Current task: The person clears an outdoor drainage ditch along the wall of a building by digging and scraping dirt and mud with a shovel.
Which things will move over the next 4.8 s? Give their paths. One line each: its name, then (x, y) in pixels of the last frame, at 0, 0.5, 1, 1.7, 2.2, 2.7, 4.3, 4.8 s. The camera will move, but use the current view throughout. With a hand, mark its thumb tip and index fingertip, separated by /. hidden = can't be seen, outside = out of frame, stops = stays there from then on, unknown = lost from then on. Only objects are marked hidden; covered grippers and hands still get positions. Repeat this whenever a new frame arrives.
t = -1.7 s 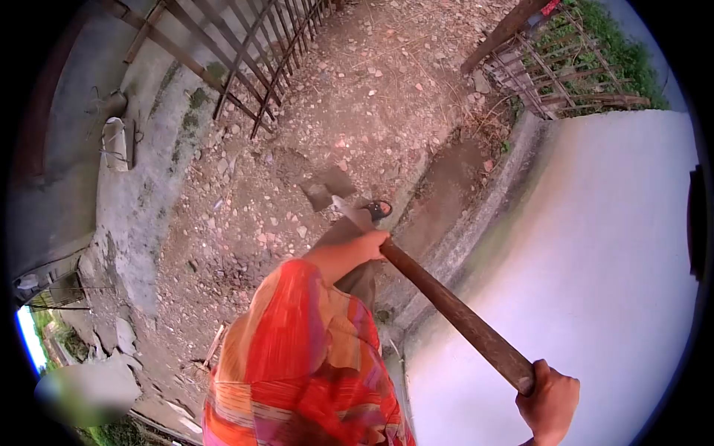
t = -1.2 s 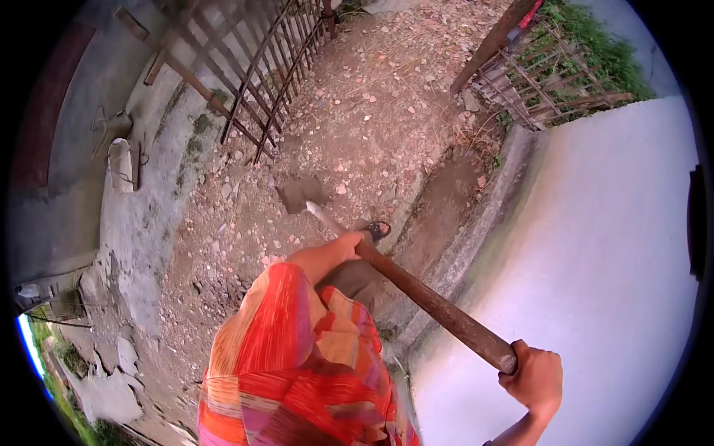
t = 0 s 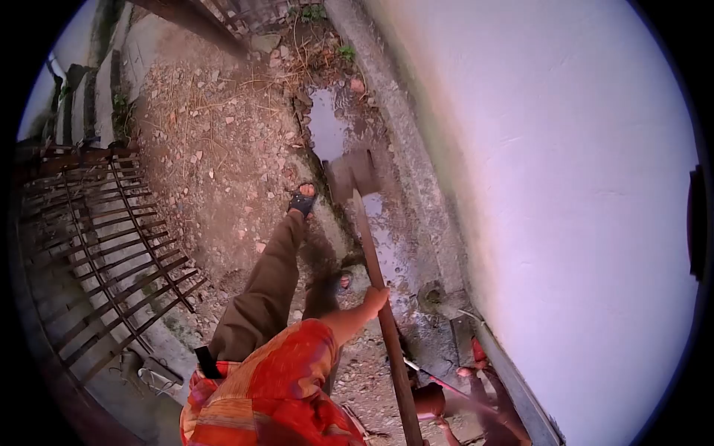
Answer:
long wooden-handled shovel: (375, 275) (346, 197) (325, 149) (321, 150) (316, 226) hidden (369, 253) (371, 262)
left hand: (389, 290)/(387, 295) (357, 207)/(354, 211) (335, 157)/(333, 162) (331, 155)/(327, 156) (328, 239)/(323, 236) unknown
right hand: outside/(419, 445) (374, 365)/(383, 359) (338, 323)/(351, 315) (345, 303)/(356, 297) (379, 394)/(389, 384) unknown

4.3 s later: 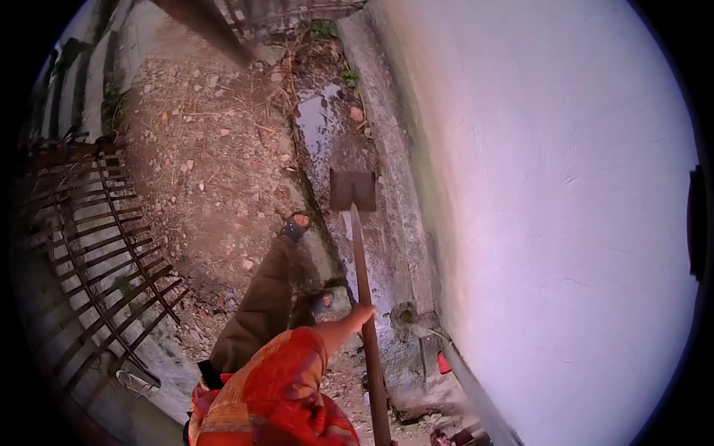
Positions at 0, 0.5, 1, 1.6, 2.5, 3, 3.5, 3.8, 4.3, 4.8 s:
long wooden-handled shovel: (364, 292) (359, 293) (380, 264) (360, 263) (374, 239) (351, 233) (329, 265) (314, 329) (262, 392) (238, 430)
left hand: (377, 306)/(375, 310) (372, 304)/(368, 307) (386, 273)/(384, 275) (373, 273)/(371, 275) (384, 247)/(383, 251) (360, 244)/(357, 245) (340, 277)/(338, 279) (330, 348)/(330, 352) (287, 368)/(291, 371) (258, 390)/(251, 389)
right hand: outside/(388, 440) (367, 431)/(376, 425) (400, 402)/(412, 394) (378, 400)/(389, 390) (401, 379)/(411, 371) (358, 370)/(369, 364) (351, 396)/(360, 389) (399, 436)/(406, 425) outside outside

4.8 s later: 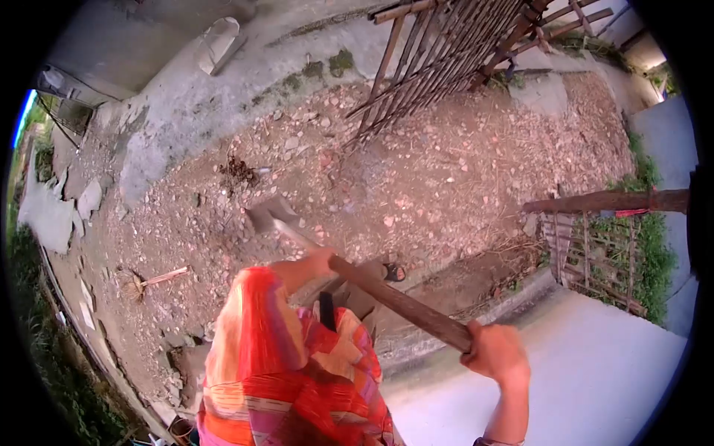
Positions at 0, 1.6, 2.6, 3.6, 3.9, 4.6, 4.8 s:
long wooden-handled shovel: (340, 266) hidden (381, 337) (436, 321) (464, 313) (450, 300) (454, 293)

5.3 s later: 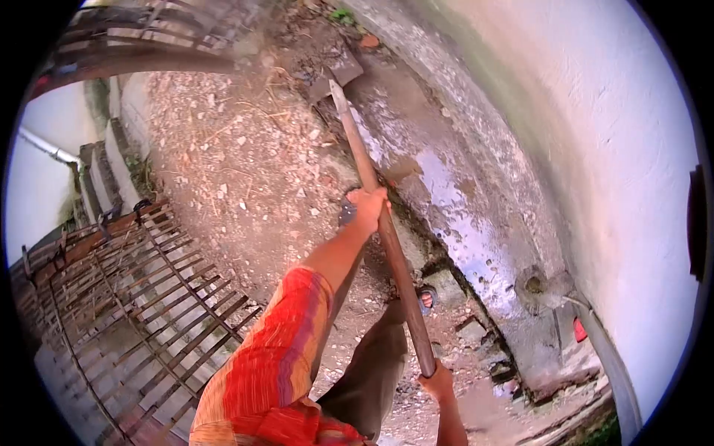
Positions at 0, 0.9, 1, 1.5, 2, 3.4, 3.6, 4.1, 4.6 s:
long wooden-handled shovel: (368, 180) outside outside outside outside (470, 359) (478, 313) (470, 184) (407, 169)
left hand: (384, 191)/(379, 193) (359, 407)/(366, 412) (351, 415)/(359, 422) (290, 442)/(292, 440) (371, 433)/(367, 429) (496, 359)/(486, 355) (504, 321)/(492, 318) (497, 198)/(492, 202) (434, 189)/(430, 194)

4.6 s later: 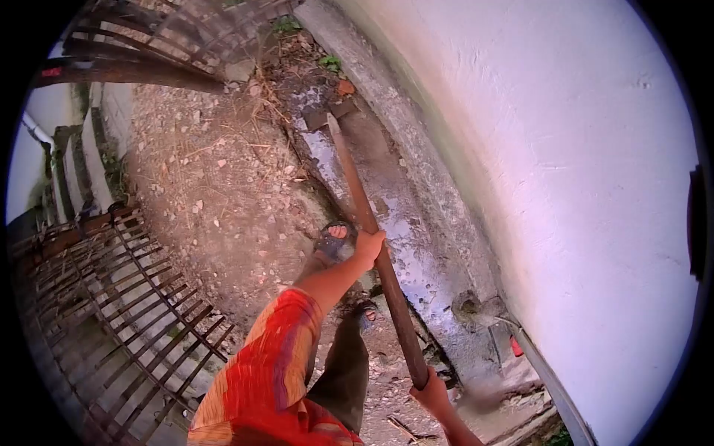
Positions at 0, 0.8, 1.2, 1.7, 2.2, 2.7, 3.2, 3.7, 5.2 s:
long wooden-handled shovel: (368, 222) (337, 207) (332, 290) (366, 388) (365, 444) outside outside outside (407, 341)
left hand: (386, 236)/(383, 239) (352, 216)/(350, 223) (354, 305)/(352, 310) (392, 393)/(392, 396) (387, 443)/(393, 437) (305, 444)/(308, 444) outside outside (422, 344)/(422, 348)
right hand: (411, 389)/(425, 368) (377, 382)/(393, 362) outside/(398, 440) outside outside outside outside outside outside/(455, 437)

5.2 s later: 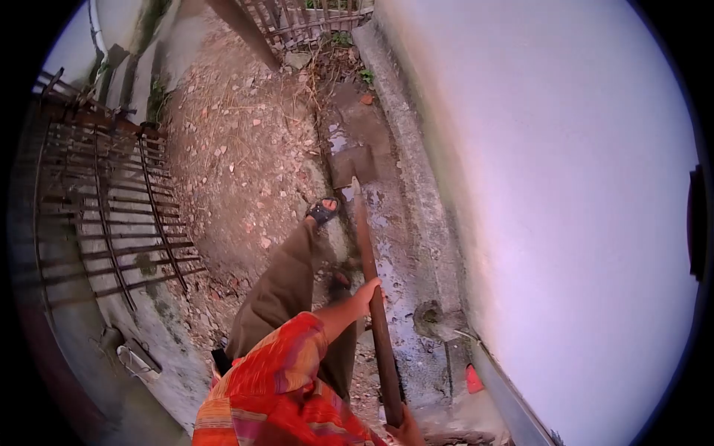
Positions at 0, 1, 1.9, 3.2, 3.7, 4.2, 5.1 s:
long wooden-handled shovel: (369, 270) (353, 237) (329, 147) (337, 310) hidden hidden outside
left hand: (382, 283)/(381, 289) (366, 252)/(365, 259) (338, 156)/(335, 161) (356, 323)/(354, 328) unknown
right hand: (383, 426)/(398, 405) (352, 387)/(371, 360) (308, 269)/(325, 259) outside/(416, 434) unknown

